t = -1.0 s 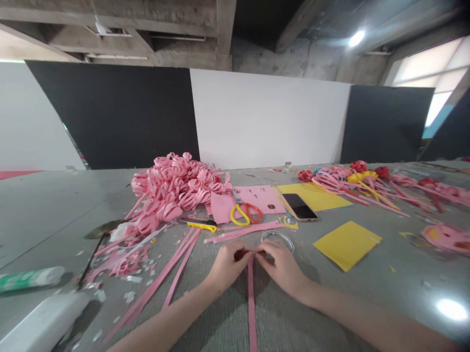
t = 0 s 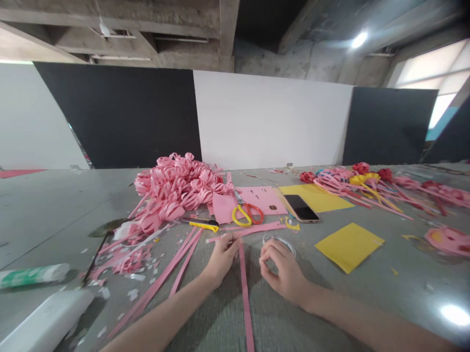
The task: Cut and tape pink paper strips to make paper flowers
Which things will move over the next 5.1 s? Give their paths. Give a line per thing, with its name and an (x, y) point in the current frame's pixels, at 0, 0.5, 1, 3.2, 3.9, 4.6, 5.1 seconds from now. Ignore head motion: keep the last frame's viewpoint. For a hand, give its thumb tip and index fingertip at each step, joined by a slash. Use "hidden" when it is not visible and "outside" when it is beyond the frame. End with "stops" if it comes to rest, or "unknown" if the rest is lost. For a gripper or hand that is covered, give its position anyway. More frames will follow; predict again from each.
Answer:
pink paper strip: (246, 295) (241, 294) (251, 265) (246, 231) stops
left hand: (243, 240)/(242, 250) (242, 243)/(251, 244) (252, 207)/(254, 210) (198, 233)/(196, 230) unknown
right hand: (265, 262)/(264, 266) (264, 258)/(261, 261) (263, 261)/(259, 264) (259, 268)/(256, 271) stops

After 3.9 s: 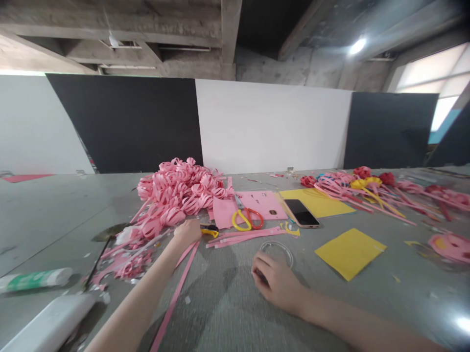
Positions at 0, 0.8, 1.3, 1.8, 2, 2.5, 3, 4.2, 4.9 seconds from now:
pink paper strip: hidden hidden (178, 267) (210, 266) (234, 265) (241, 300) (254, 305) (255, 310) (254, 311)
right hand: (259, 274)/(256, 278) (259, 274)/(255, 278) (258, 274)/(255, 279) (259, 274)/(255, 278) (260, 273)/(255, 277) (263, 260)/(253, 261) (263, 252)/(254, 246) (262, 261)/(254, 245) (260, 264)/(255, 267)

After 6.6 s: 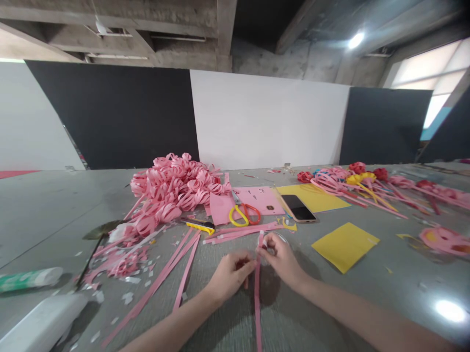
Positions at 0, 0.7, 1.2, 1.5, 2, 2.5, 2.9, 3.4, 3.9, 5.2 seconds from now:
pink paper strip: (257, 293) (258, 249) (262, 300) (265, 308) (255, 299) (253, 302) (249, 304) stops
small piece of white tape: hidden hidden hidden hidden (256, 246) (254, 248) (257, 249) (255, 253) (255, 253) (252, 256)
left hand: (256, 262)/(254, 273) (244, 274)/(267, 272) (244, 262)/(252, 262) (255, 257)/(257, 255) (251, 252)/(249, 258) (252, 253)/(251, 262) (255, 259)/(254, 262) (253, 264)/(252, 267) (250, 265)/(250, 269) (248, 252)/(247, 261)
right hand: (259, 247)/(265, 248) (262, 242)/(265, 247) (257, 253)/(262, 254) (254, 264)/(257, 263) (260, 249)/(255, 251) (262, 250)/(252, 238) (260, 248)/(260, 254) (257, 250)/(259, 259) (257, 250)/(260, 257) (258, 250)/(257, 261)

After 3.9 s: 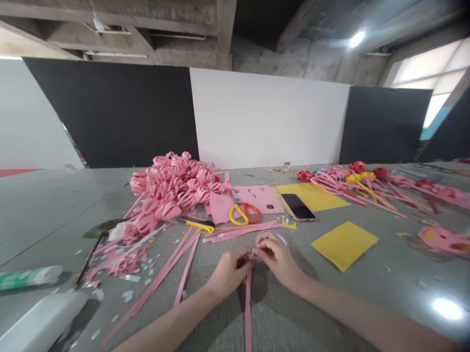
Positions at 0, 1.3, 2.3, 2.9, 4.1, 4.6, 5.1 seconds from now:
left hand: (250, 263)/(250, 267) (248, 250)/(247, 259) (248, 256)/(251, 260) (248, 257)/(250, 265) (246, 250)/(245, 259) (249, 248)/(248, 258) (254, 256)/(253, 263)
right hand: (257, 249)/(260, 256) (258, 248)/(257, 260) (257, 259)/(254, 263) (259, 263)/(256, 270) (260, 262)/(259, 266) (256, 261)/(257, 260) (256, 261)/(259, 258)

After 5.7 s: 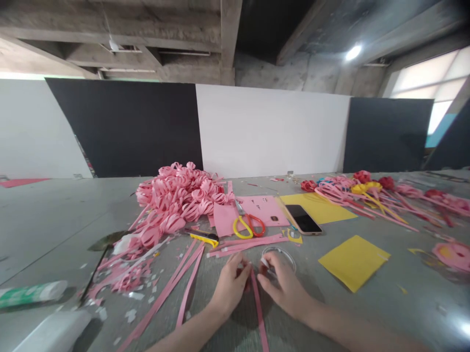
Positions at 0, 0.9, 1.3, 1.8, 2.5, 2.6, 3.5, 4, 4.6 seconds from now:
pink paper strip: (259, 311) (259, 295) (260, 282) (258, 211) (259, 237) (250, 244) (250, 244) (250, 244) hidden
pink paper strip: (185, 295) (185, 295) (185, 295) (185, 295) (185, 295) (185, 295) (185, 295) (188, 306) (206, 316)
small piece of white tape: (264, 262) (270, 254) (267, 260) (264, 268) (260, 273) stops
left hand: (252, 264)/(250, 272) (243, 263)/(252, 264) (243, 264)/(249, 266) (253, 194)/(255, 194) (238, 232)/(235, 236) (229, 232)/(227, 232) (206, 240)/(208, 241) (200, 272)/(199, 263) (214, 299)/(209, 286)
right hand: (263, 274)/(263, 267) (271, 261)/(267, 257) (271, 285)/(263, 269) (268, 282)/(261, 269) (261, 282)/(257, 272) (260, 283)/(255, 272) (260, 285)/(255, 276) stops

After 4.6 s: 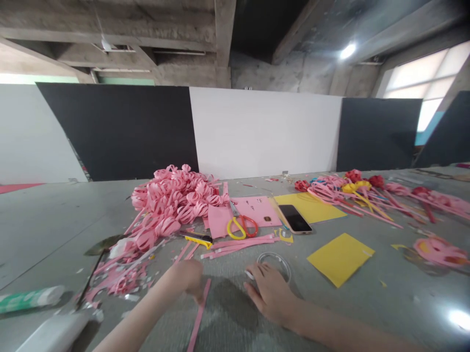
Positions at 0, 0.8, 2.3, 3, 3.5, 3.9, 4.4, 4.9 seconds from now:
pink paper strip: (199, 316) (233, 324) (254, 321) (254, 321) (254, 320) (254, 321) (254, 321) (237, 318)
small piece of white tape: (250, 275) (253, 261) (248, 277) (249, 278) (249, 277) (249, 278) (250, 277) (246, 278)
left hand: (207, 299)/(202, 287) (242, 302)/(253, 308) (242, 299)/(247, 302) (241, 299)/(247, 303) (241, 299)/(245, 304) (241, 299)/(245, 304) (239, 297)/(249, 300) (239, 276)/(242, 281)
right hand: (250, 283)/(245, 277) (260, 266)/(248, 255) (255, 270)/(246, 255) (255, 272)/(246, 258) (255, 272)/(247, 258) (256, 274)/(246, 258) (256, 274)/(247, 260) (255, 278)/(242, 268)

